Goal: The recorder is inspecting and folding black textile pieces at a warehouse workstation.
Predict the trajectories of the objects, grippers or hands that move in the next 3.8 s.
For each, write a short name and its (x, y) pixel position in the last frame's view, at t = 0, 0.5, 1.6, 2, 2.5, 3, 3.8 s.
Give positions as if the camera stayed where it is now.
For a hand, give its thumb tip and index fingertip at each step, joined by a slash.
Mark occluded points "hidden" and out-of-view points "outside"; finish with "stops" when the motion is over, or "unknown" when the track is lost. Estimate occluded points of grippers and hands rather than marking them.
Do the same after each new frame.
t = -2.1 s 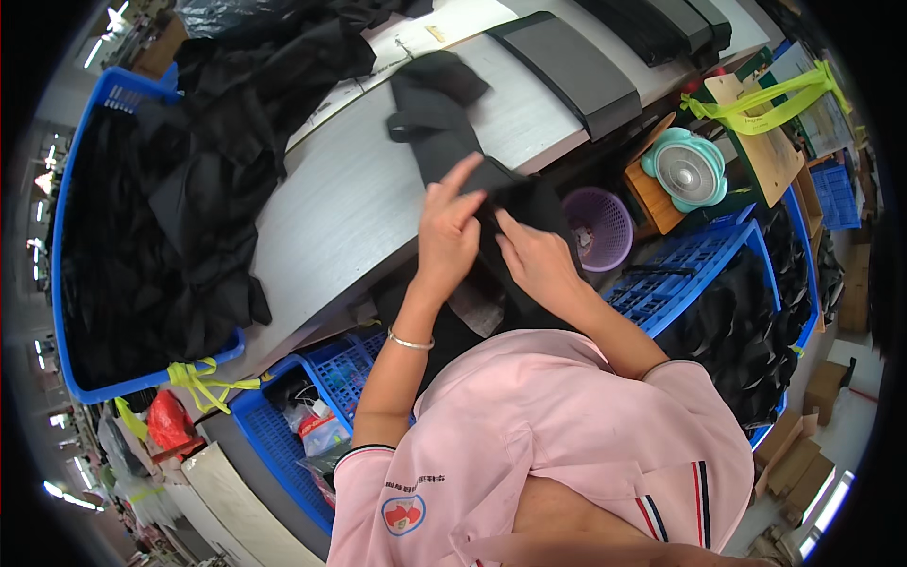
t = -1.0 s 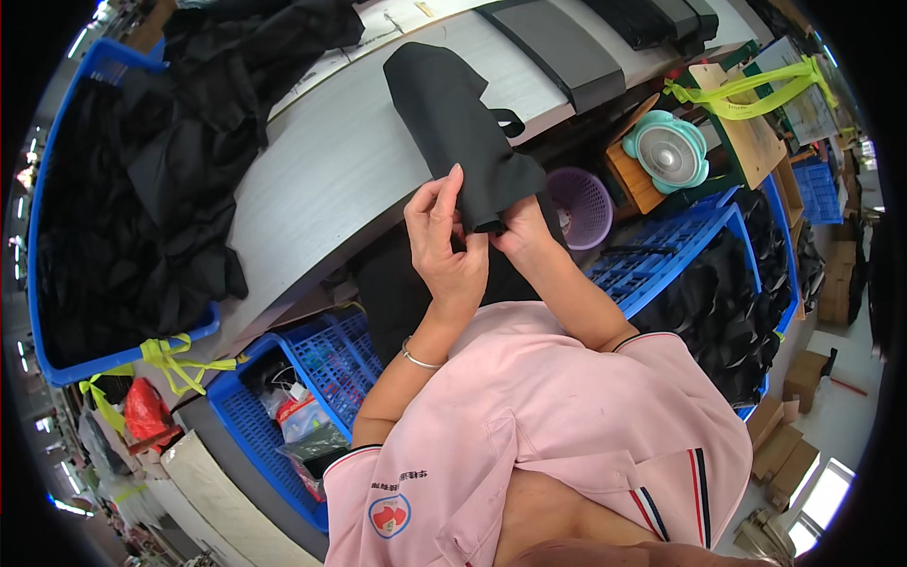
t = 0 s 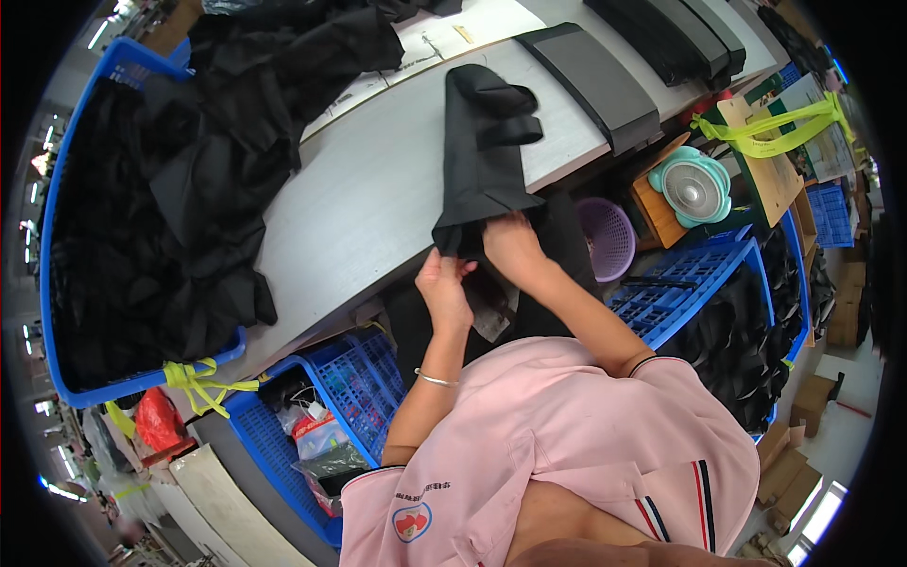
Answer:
black fabric cover with loop: (482, 159) (466, 162) (469, 232) (586, 290) (681, 334) (708, 341) hidden
left hand: (448, 251)/(454, 237) (469, 250)/(470, 240) (440, 256)/(442, 241) (470, 265)/(490, 254) (512, 285)/(518, 272) (509, 299)/(512, 291) (345, 52)/(342, 39)
right hand: (485, 231)/(484, 217) (454, 234)/(452, 221) (488, 327)/(485, 317) (574, 269)/(555, 262) (706, 346)/(705, 337) (644, 345)/(671, 333) (541, 275)/(542, 253)

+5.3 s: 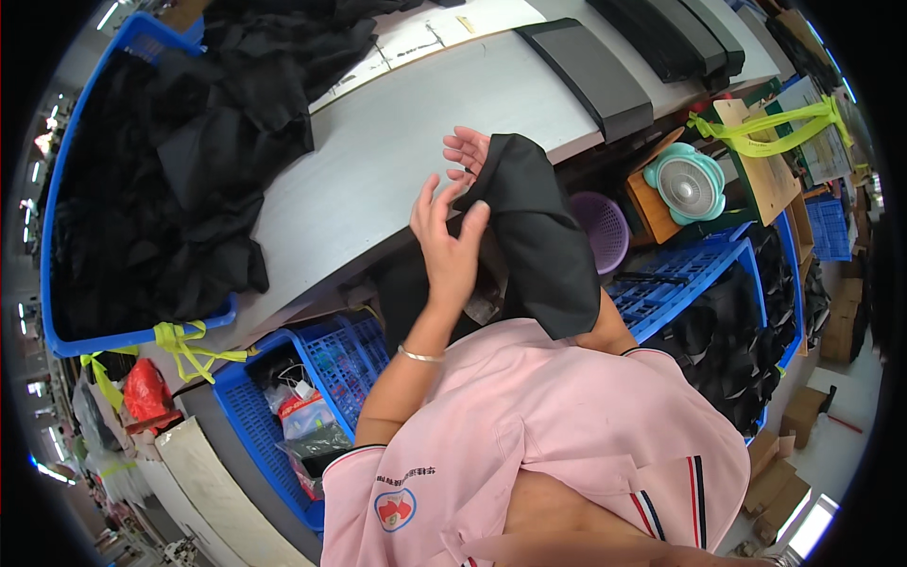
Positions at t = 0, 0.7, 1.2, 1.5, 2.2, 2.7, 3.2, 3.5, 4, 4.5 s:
black fabric cover with loop: (536, 234) (544, 177) (476, 188) (418, 221) (468, 269) (480, 274) (435, 280) (416, 283) (435, 249) (421, 248)
left hand: (485, 213)/(460, 194) (569, 282)/(558, 231) (415, 156)/(435, 165) (348, 162)/(368, 172) (404, 210)/(426, 219) (479, 210)/(490, 189) (450, 225)/(435, 191) (424, 285)/(427, 259) (440, 241)/(461, 209) (395, 254)/(410, 226)
right hand: (477, 137)/(457, 133) (510, 167)/(514, 156) (444, 208)/(442, 194) (490, 262)/(488, 242) (479, 224)/(469, 213) (446, 283)/(441, 274) (473, 238)/(476, 223) (499, 240)/(499, 251) (523, 186)/(514, 161) (508, 208)/(493, 209)

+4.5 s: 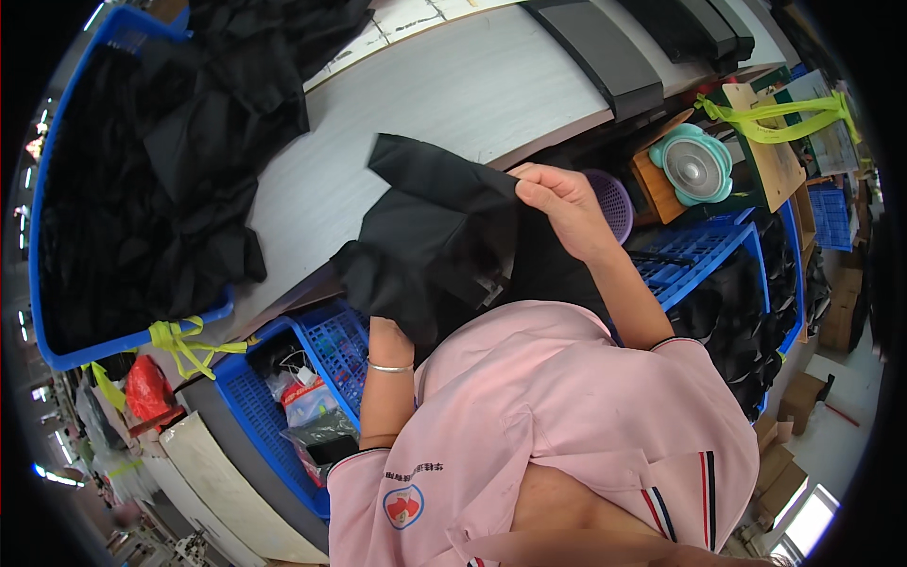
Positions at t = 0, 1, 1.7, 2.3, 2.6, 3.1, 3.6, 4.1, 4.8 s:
black fabric cover with loop: (425, 230) (417, 124) (416, 119) (421, 124) (409, 111) (413, 103) (409, 89) (420, 88) (420, 88)
dark gray stiffener sheet: (598, 54) (598, 54) (598, 54) (598, 54) (598, 54) (598, 54) (598, 54) (590, 48) (528, 226)
left hand: (397, 237)/(412, 206) (424, 214)/(431, 204) (401, 153)/(420, 141) (413, 167)/(406, 159) (381, 153)/(380, 151) (388, 170)/(371, 157) (391, 109)/(388, 110) (463, 158)/(441, 132) (507, 228)/(543, 186)
right hand: (519, 188)/(502, 189) (493, 65)/(493, 49) (461, 155)/(465, 140) (431, 196)/(432, 188) (482, 133)/(488, 124) (497, 123)/(504, 99) (563, 83)/(579, 57) (600, 76)/(610, 76) (558, 265)/(560, 276)

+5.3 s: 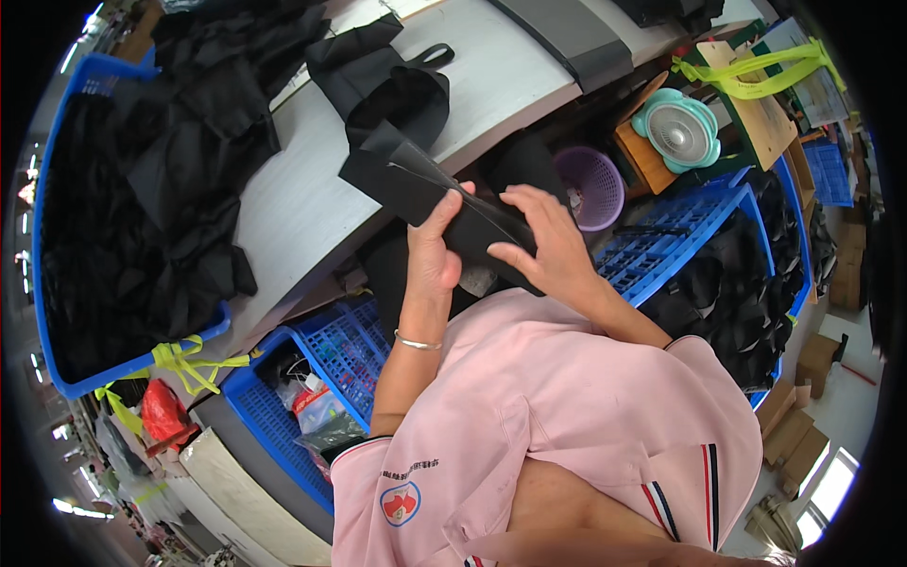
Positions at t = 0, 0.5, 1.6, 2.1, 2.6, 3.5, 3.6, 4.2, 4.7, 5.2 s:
black fabric cover with loop: (377, 88) (371, 88) (472, 113) (484, 126) (490, 135) (438, 122) (452, 111) (430, 122) (423, 161) (466, 212)
dark gray stiffener sheet: (442, 203) (462, 194) (506, 228) (512, 222) hidden hidden hidden hidden hidden hidden
left hand: (459, 197)/(454, 183) (372, 158)/(364, 137) (475, 205)/(454, 151) (480, 222)/(485, 166) (475, 234)/(473, 172) (404, 215)/(401, 192) (422, 208)/(426, 193) (430, 205)/(428, 197) (390, 223)/(387, 206) (408, 213)/(430, 202)
right hand: (499, 242)/(511, 204) (498, 215)/(489, 188) (502, 144)/(481, 134) (513, 148)/(487, 140) (500, 144)/(481, 138) (451, 180)/(440, 169) (447, 179)/(442, 170) (429, 199)/(423, 182) (441, 248)/(440, 234) (505, 194)/(492, 190)

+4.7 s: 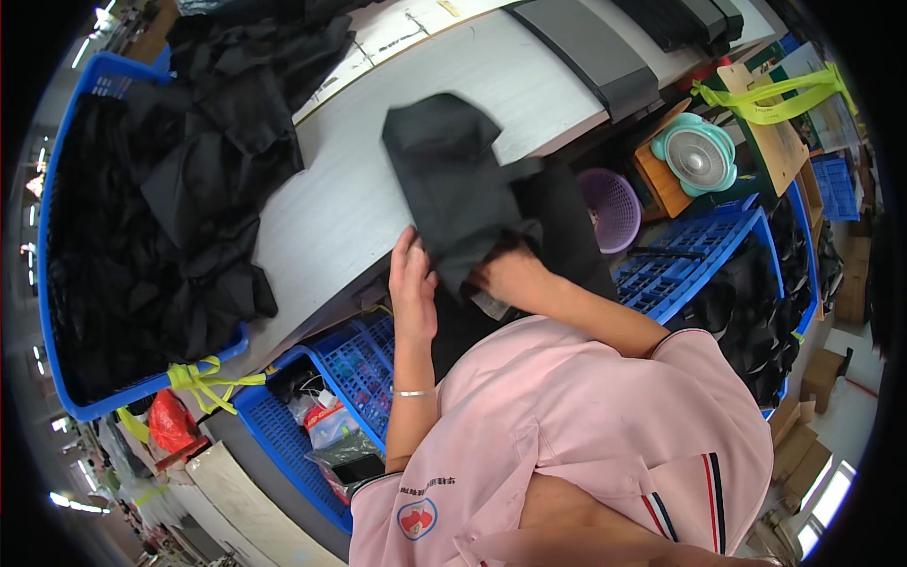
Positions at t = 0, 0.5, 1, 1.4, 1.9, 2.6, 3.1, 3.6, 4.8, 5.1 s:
black fabric cover with loop: (453, 187) (495, 242) (477, 249) (474, 216) (461, 196) (463, 192) (467, 195) (476, 193) (673, 353) (688, 371)
left hand: (418, 249)/(414, 231) (438, 240)/(456, 228) (462, 251)/(454, 237) (415, 252)/(442, 244) (445, 278)/(454, 287) (446, 270)/(445, 271) (454, 274)/(452, 275) (455, 268)/(459, 271) (470, 278)/(471, 269) (466, 282)/(468, 273)
right hand: (467, 275)/(466, 260) (537, 226)/(522, 220) (509, 228)/(502, 215) (509, 186)/(512, 185) (506, 172)/(510, 166) (505, 99)/(505, 94) (490, 107)/(495, 104) (491, 102)/(498, 98) (685, 382)/(682, 387) (688, 396)/(691, 412)

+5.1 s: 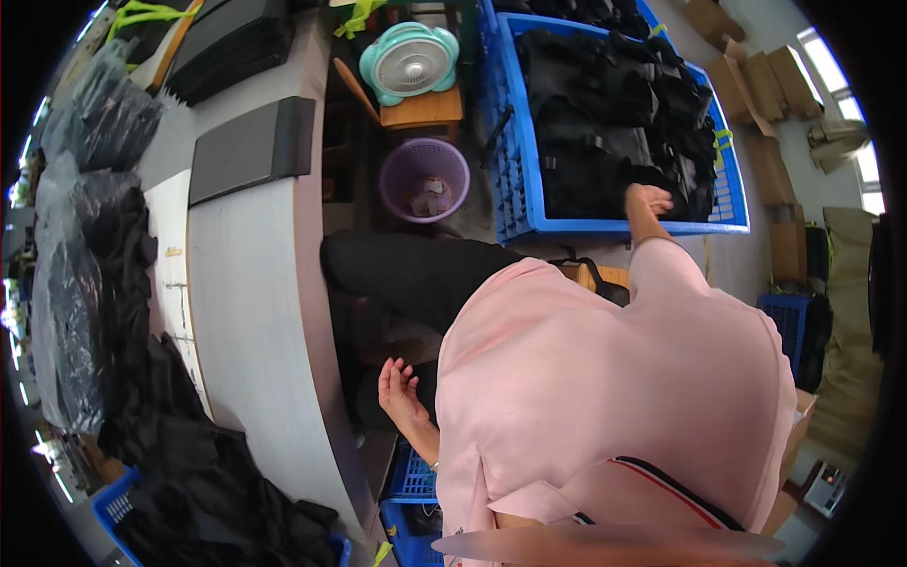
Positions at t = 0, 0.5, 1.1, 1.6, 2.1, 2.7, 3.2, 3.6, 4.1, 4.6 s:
black fabric cover with loop: (201, 467) (201, 467) (206, 465) (241, 409) (239, 414) (338, 327) (363, 307) (341, 334) (290, 301) (301, 417)
left hand: (390, 379)/(386, 371) (389, 369)/(386, 361) (233, 476)/(221, 477) (292, 423)/(292, 407) (283, 444)/(265, 444) (429, 345)/(424, 338) (308, 388)/(289, 389) (283, 392)/(274, 396) (324, 376)/(320, 364) (238, 449)/(244, 440)
right hand: (627, 184)/(645, 188) (574, 183)/(573, 163) (465, 169)/(454, 160) (335, 456)/(323, 464) (412, 562)/(416, 561) (241, 349)/(239, 364) (277, 364)/(261, 361) (266, 390)/(250, 386) (250, 338)/(248, 330) (363, 403)/(363, 398)

